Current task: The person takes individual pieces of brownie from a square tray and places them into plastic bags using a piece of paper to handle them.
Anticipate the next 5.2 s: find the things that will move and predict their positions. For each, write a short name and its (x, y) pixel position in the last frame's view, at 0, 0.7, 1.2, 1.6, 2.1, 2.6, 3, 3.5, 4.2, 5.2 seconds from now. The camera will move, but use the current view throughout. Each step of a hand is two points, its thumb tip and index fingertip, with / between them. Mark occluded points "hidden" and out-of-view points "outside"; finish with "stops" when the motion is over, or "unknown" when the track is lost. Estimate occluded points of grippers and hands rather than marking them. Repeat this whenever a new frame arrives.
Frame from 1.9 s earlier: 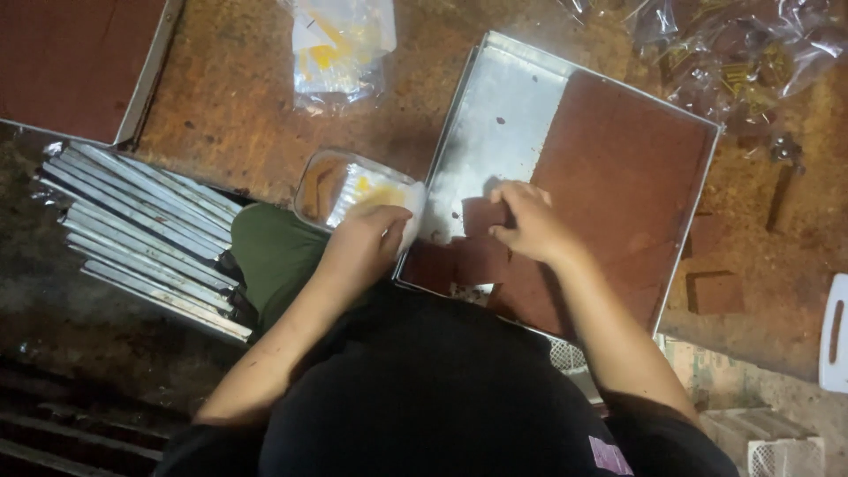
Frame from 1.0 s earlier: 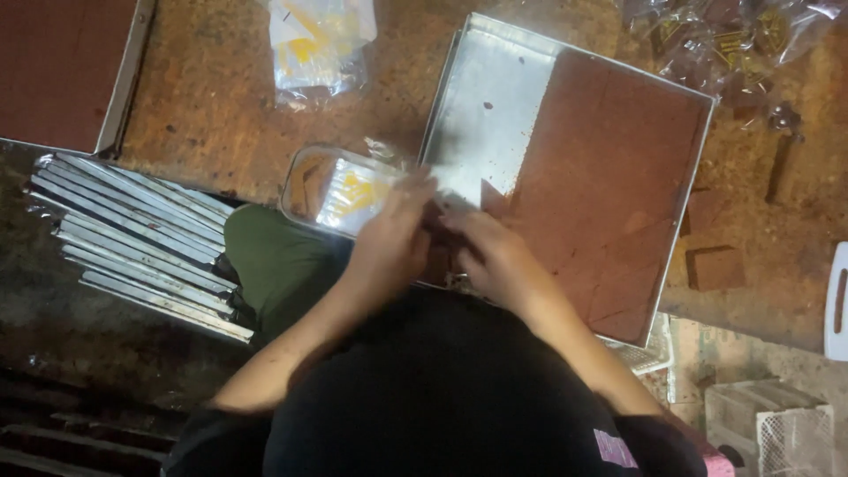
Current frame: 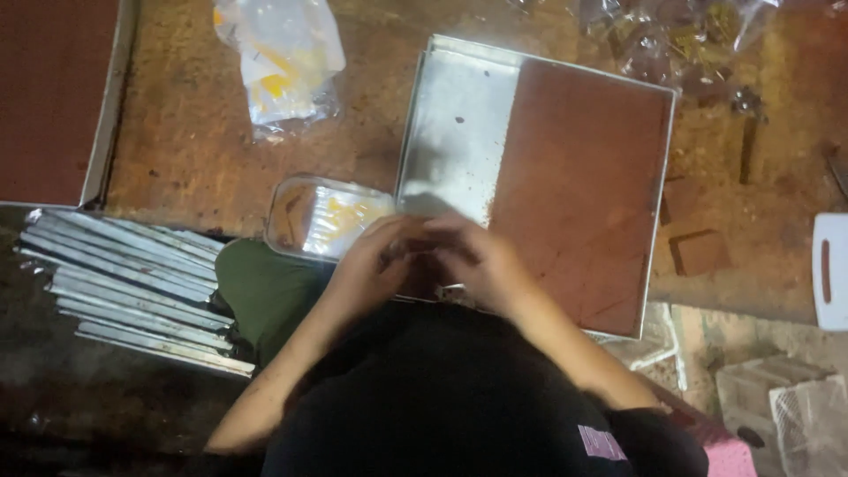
brownie piece: (453, 256) (455, 251) (464, 200) (405, 233) (477, 190) hidden hidden hidden hidden hidden
brownie piece: hidden hidden (447, 248) (447, 248) (447, 248) (453, 220) (435, 225) hidden hidden hidden
brownie piece: (411, 271) (411, 271) (411, 271) (411, 271) (411, 271) (411, 271) (415, 263) (420, 253) (411, 236) hidden
brownie piece: hidden hidden hidden hidden hidden hidden hidden (406, 278) hidden (429, 269)
clear plastic bag: hidden (354, 220) (357, 220) (407, 214) (478, 187) hidden hidden hidden hidden hidden
clear plastic bag: hidden hidden hidden hidden hidden (351, 220) (418, 204) hidden hidden hidden
clear plastic bag: hidden hidden hidden hidden hidden hidden hidden (353, 217) (407, 223) hidden
left hand: (413, 259)/(424, 227) (385, 257)/(380, 232) (379, 235)/(372, 229) (378, 257)/(399, 208) (402, 251)/(399, 220) (378, 250)/(380, 243) (423, 267)/(444, 231) (392, 240)/(382, 231) (391, 255)/(403, 209) (363, 241)/(339, 215)
right hand: (425, 246)/(429, 229) (457, 281)/(460, 231) (477, 216)/(480, 194) (442, 250)/(427, 222) (497, 191)/(492, 158) (445, 236)/(459, 185) (438, 233)/(447, 211) (410, 253)/(415, 213) (425, 262)/(397, 237) (426, 298)/(418, 251)

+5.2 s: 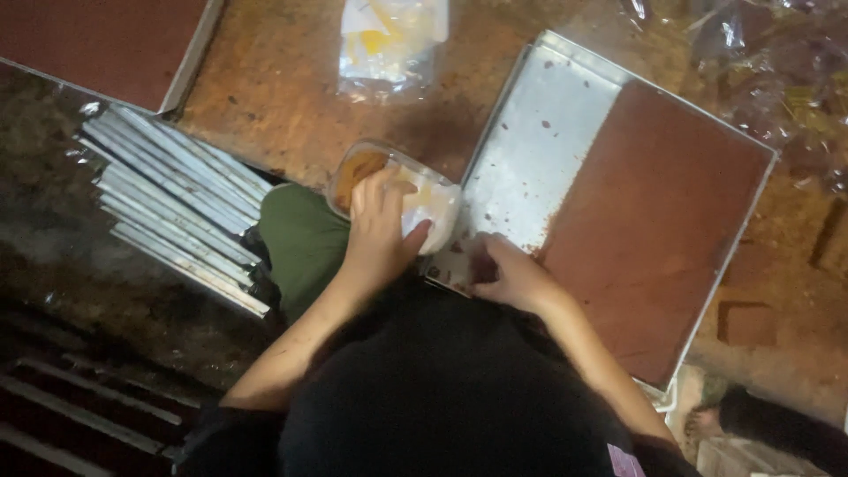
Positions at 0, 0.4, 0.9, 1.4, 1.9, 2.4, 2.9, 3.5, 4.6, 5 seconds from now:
brownie piece: (480, 268) (475, 267) (475, 274) (432, 231) hidden hidden hidden hidden hidden hidden
brownie piece: hidden hidden hidden hidden hidden hidden hidden (474, 241) (495, 249) (498, 240)
clear plastic bag: hidden hidden hidden hidden (403, 205) (406, 203) (409, 202) (416, 205) (417, 206) (424, 205)
left hand: (426, 223)/(414, 192) (413, 219)/(409, 213) (418, 224)/(416, 214) (428, 244)/(440, 198) (419, 254)/(429, 243) (428, 233)/(439, 230) (433, 228)/(415, 206) (428, 224)/(409, 195) (433, 216)/(446, 215) (428, 234)/(442, 198)
right hand: (469, 296)/(471, 247) (458, 288)/(463, 261) (458, 299)/(456, 279) (453, 260)/(432, 230) (560, 144)/(560, 109) (607, 117)/(642, 95) (600, 100)/(617, 97) (476, 236)/(484, 213) (498, 258)/(496, 238) (511, 248)/(510, 232)

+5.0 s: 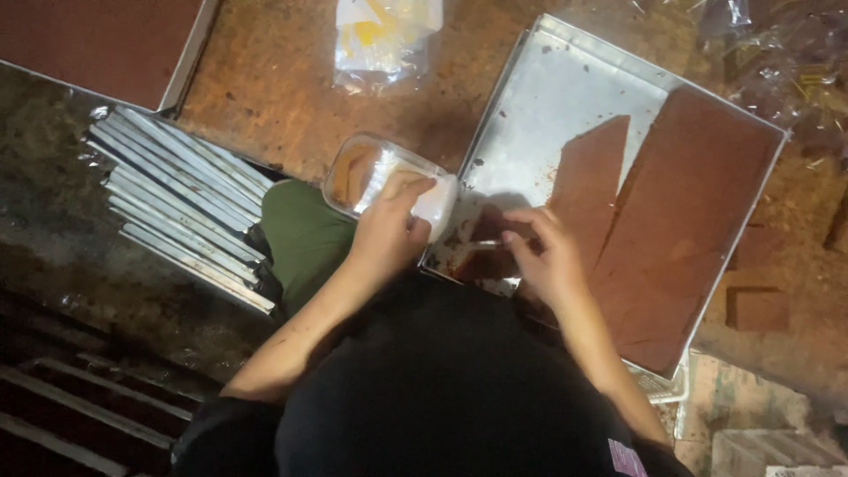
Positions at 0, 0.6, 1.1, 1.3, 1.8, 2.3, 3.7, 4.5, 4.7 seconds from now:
brownie piece: (493, 225) (555, 166) hidden hidden hidden hidden hidden hidden hidden
brownie piece: (488, 264) (488, 264) (530, 213) (475, 228) hidden hidden hidden hidden hidden
brownie piece: hidden (476, 257) (476, 257) (476, 253) (476, 245) (484, 226) hidden hidden hidden
brownie piece: (603, 138) (603, 138) (603, 138) (603, 138) (603, 138) (603, 138) (572, 186) hidden hidden
brownie piece: hidden hidden hidden hidden hidden hidden hidden (470, 197) (509, 221)
clear plastic bag: (417, 192) (555, 163) hidden hidden hidden hidden hidden hidden hidden
clear plastic bag: hidden (407, 195) (410, 191) (471, 215) hidden hidden hidden hidden hidden
clear plastic bag: hidden hidden hidden hidden (413, 187) (474, 208) hidden hidden hidden
clear plastic bag: hidden hidden hidden hidden hidden hidden (409, 190) (471, 182) (483, 205)
left hand: (422, 222)/(435, 185) (450, 233)/(445, 200) (432, 224)/(448, 206) (455, 234)/(479, 192) (440, 238)/(439, 216) (463, 233)/(486, 196) (439, 214)/(456, 185) (453, 217)/(474, 173) (488, 253)/(526, 216)
right hand: (506, 234)/(505, 217) (576, 206)/(581, 170) (531, 223)/(538, 203) (483, 248)/(473, 214) (497, 245)/(484, 214) (487, 240)/(482, 217) (581, 177)/(576, 171) (493, 236)/(475, 204) (507, 225)/(516, 228)

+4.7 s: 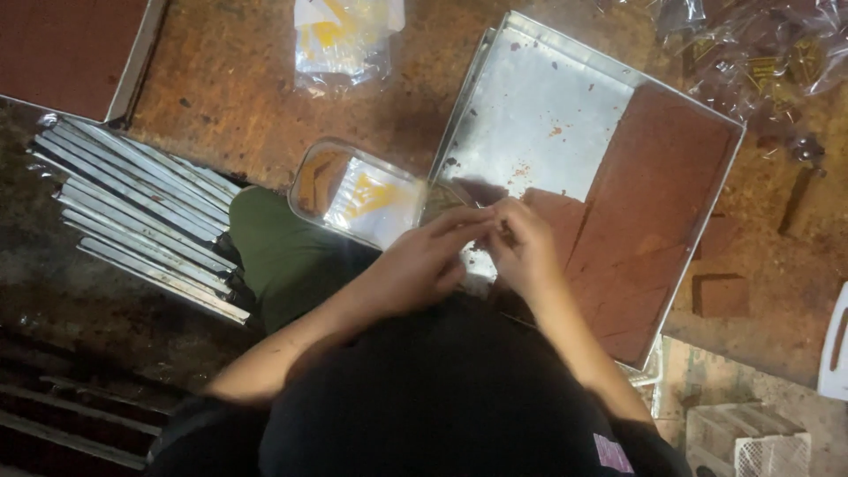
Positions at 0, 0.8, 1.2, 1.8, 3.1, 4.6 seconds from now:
brownie piece: (482, 192) (472, 237) (473, 235) hidden hidden hidden
brownie piece: (556, 212) (556, 212) (556, 212) (556, 212) (556, 212) (531, 193)
clear plastic bag: hidden (384, 200) (451, 200) hidden hidden hidden
left hand: (460, 261)/(496, 223) (395, 227)/(414, 189) (443, 264)/(481, 224) (404, 239)/(411, 232) (407, 241)/(410, 227) (405, 228)/(412, 214)
right hand: (479, 230)/(487, 233) (497, 255)/(496, 235) (471, 243)/(480, 232) (437, 196)/(450, 183) (575, 188)/(610, 136) (529, 206)/(548, 165)

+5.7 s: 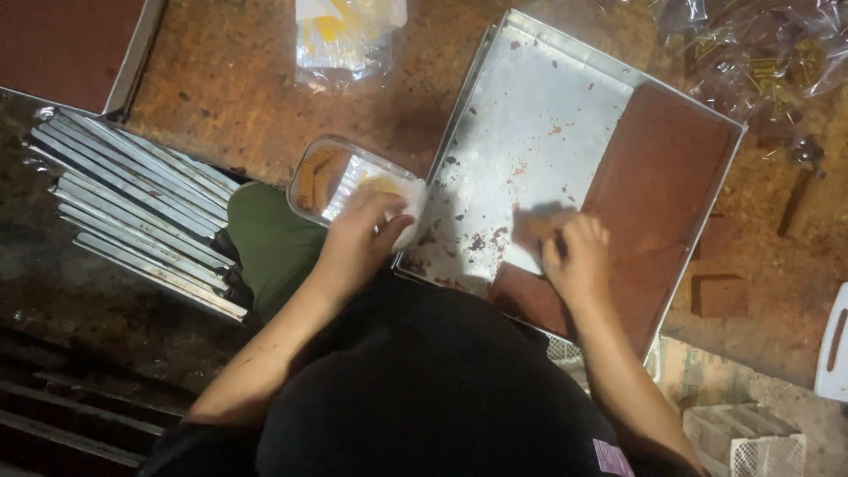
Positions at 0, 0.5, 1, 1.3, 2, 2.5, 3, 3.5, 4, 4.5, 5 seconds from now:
brownie piece: (537, 233) (472, 234) hidden hidden hidden hidden hidden hidden hidden hidden hidden
brownie piece: hidden (516, 198) (508, 198) (486, 222) hidden hidden hidden hidden hidden hidden hidden
brownie piece: (527, 294) (527, 294) (527, 294) (527, 294) (528, 289) (495, 223) (466, 193) (544, 193) hidden hidden hidden
clear plastic bag: (382, 196) (451, 207) hidden hidden hidden hidden hidden hidden hidden hidden hidden
clear plastic bag: hidden hidden hidden hidden (381, 198) (389, 180) (398, 183) (540, 196) hidden hidden hidden
clear plastic bag: hidden hidden hidden hidden hidden hidden hidden (384, 178) (392, 179) (500, 234) hidden
left hand: (413, 218)/(405, 206) (454, 252)/(482, 218) (421, 227)/(410, 221) (400, 224)/(423, 201) (404, 232)/(402, 220) (414, 220)/(416, 204) (400, 182)/(414, 175) (445, 220)/(443, 194) (412, 204)/(407, 194) (477, 269)/(504, 253) (412, 200)/(416, 187)
right hand: (547, 241)/(552, 230) (473, 256)/(479, 247) (513, 219)/(531, 156) (494, 230)/(508, 204) (529, 272)/(543, 234) (506, 244)/(525, 234) (497, 218)/(499, 205) (568, 200)/(560, 160) (499, 249)/(509, 218) (514, 240)/(497, 215) (665, 141)/(718, 140)

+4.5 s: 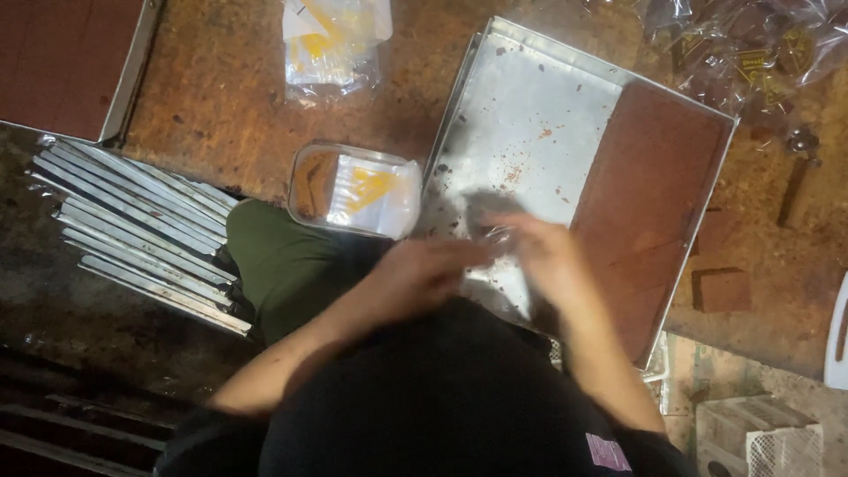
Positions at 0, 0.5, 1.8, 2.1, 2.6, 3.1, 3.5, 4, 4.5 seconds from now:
brownie piece: hidden hidden (492, 202) (497, 222) (510, 233) (448, 224) (550, 102) hidden hidden
brownie piece: hidden hidden (451, 238) (451, 238) (451, 238) (451, 238) (451, 238) (487, 236) (478, 244)
clear plastic bag: hidden (379, 189) (378, 187) (378, 191) (378, 195) (446, 214) (547, 112) hidden hidden
clear plastic bag: hidden hidden hidden hidden hidden hidden (378, 196) (378, 195) (452, 206)
left hand: (469, 277)/(494, 260) (404, 210)/(407, 197) (400, 206)/(400, 192) (400, 236)/(405, 220) (395, 238)/(399, 229) (435, 240)/(452, 198) (413, 239)/(412, 207) (402, 232)/(408, 221) (493, 267)/(501, 237)
right hand: (505, 246)/(486, 222) (654, 139)/(707, 135) (466, 206)/(488, 177) (504, 223)/(529, 197) (524, 215)/(530, 211) (469, 259)/(455, 224) (552, 199)/(538, 157) (503, 250)/(500, 227) (487, 249)/(493, 238)

